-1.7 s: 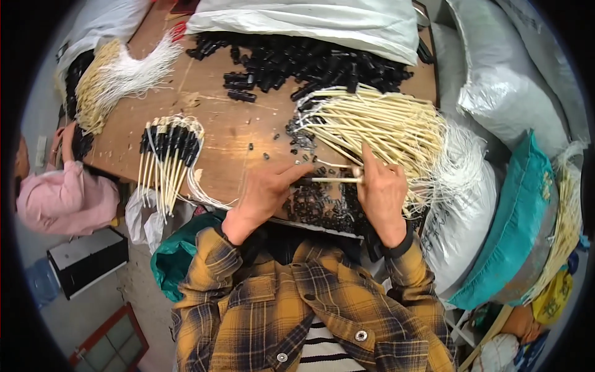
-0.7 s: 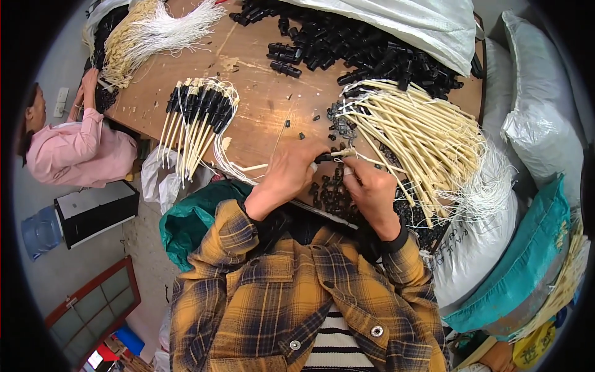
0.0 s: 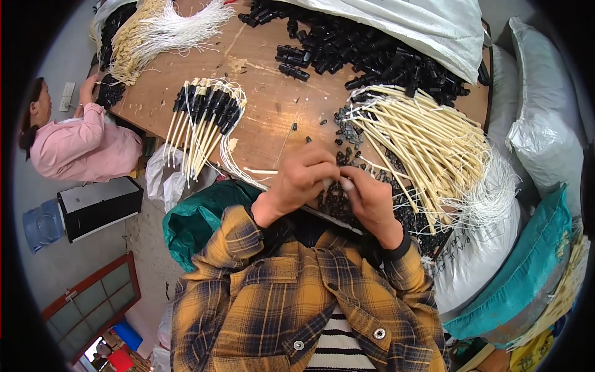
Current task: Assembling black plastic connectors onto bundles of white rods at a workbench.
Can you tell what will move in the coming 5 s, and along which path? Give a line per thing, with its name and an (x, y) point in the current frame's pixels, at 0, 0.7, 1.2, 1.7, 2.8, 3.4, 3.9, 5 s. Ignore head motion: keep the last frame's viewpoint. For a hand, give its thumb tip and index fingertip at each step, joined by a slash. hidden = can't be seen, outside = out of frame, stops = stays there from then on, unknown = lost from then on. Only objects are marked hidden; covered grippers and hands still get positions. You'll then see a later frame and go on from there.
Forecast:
cream rod with white string: (299, 173) (329, 176) (299, 172) (313, 183) (237, 169) (237, 185) (222, 200) (189, 123)
black plastic connector: (338, 175) (352, 179) (337, 170) (346, 182) (262, 151) (248, 153) (217, 169) (205, 94)
small black plastic cap: (294, 126) (313, 139) (343, 162) hidden hidden hidden hidden hidden
left hand: (326, 178)/(335, 173) (314, 145)/(317, 135) (342, 167)/(345, 154) (348, 185)/(363, 160) (265, 164)/(261, 150) (250, 163)/(241, 144) (226, 176)/(209, 162) (205, 95)/(201, 78)
right hand: (344, 182)/(342, 171) (358, 171)/(357, 173) (348, 169)/(347, 165) (361, 176)/(358, 170) (300, 149)/(295, 131) (353, 151)/(352, 145) (311, 166)/(312, 165) (367, 194)/(368, 187)

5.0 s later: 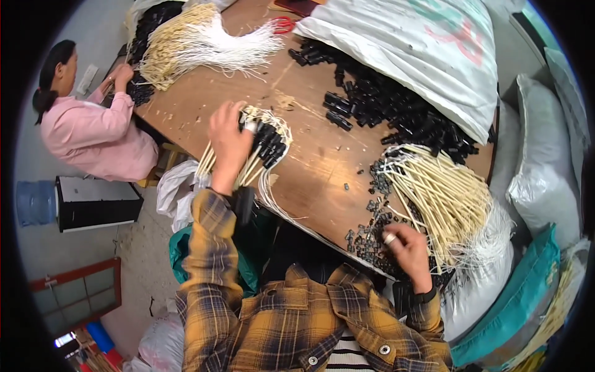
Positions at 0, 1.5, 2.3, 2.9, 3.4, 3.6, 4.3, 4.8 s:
cream rod with white string: hidden (333, 185) (304, 189) (312, 222) (307, 201) (318, 196) (381, 189) (364, 201)
black plastic connector: hidden (297, 178) hidden hidden hidden (319, 191) (362, 201) (367, 203)
left hand: (242, 124)/(241, 106) (297, 190)/(302, 169) (336, 210)/(342, 200) (348, 225)/(350, 216) (330, 207)/(331, 187) (322, 201)/(318, 188) (365, 209)/(365, 201) (361, 210)/(373, 196)
right hand: (384, 237)/(385, 230) (362, 200)/(356, 187) (341, 180)/(332, 167) (346, 170)/(342, 165) (370, 214)/(367, 192) (404, 187)/(401, 180) (386, 233)/(394, 215) (385, 223)/(386, 216)

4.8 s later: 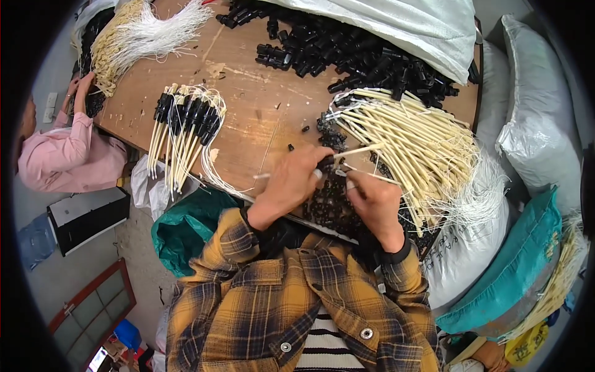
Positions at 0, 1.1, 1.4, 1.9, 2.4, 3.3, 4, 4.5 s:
cream rod with white string: (321, 160) (323, 190) (336, 194) (327, 184) (338, 187) (308, 182) (174, 131) (180, 132)
black plastic connector: (325, 162) (328, 188) (333, 192) (332, 188) (331, 183) hidden (208, 115) hidden
small black plastic cap: (290, 147) (290, 147) (290, 147) (311, 160) (332, 174) hidden hidden hidden
left hand: (319, 171)/(332, 154) (323, 187)/(329, 183) (298, 160)/(311, 149) (337, 184)/(354, 178) (326, 174)/(331, 166) (327, 185)/(335, 176) (204, 116)/(206, 104) (221, 107)/(226, 82)
right hand: (349, 183)/(349, 176) (338, 191)/(338, 182) (344, 188)/(343, 185) (343, 177)/(339, 175) (338, 181)/(342, 178) (339, 190)/(344, 176) (328, 149)/(329, 147) (366, 171)/(368, 162)

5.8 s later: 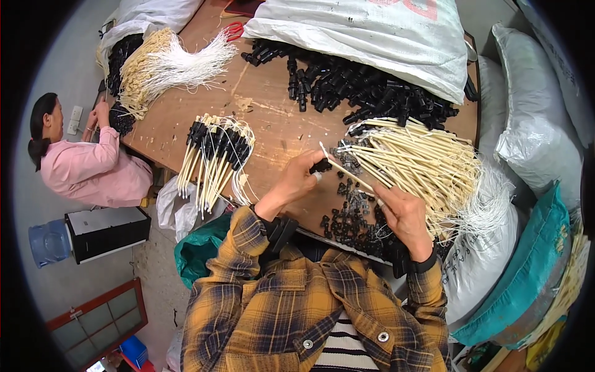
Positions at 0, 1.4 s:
cream rod with white string: (358, 179) (320, 182)
black plastic connector: (320, 166) (334, 182)
left hand: (314, 174)/(332, 156) (324, 187)/(338, 172)
right hand: (385, 204)/(376, 186) (362, 194)/(360, 186)

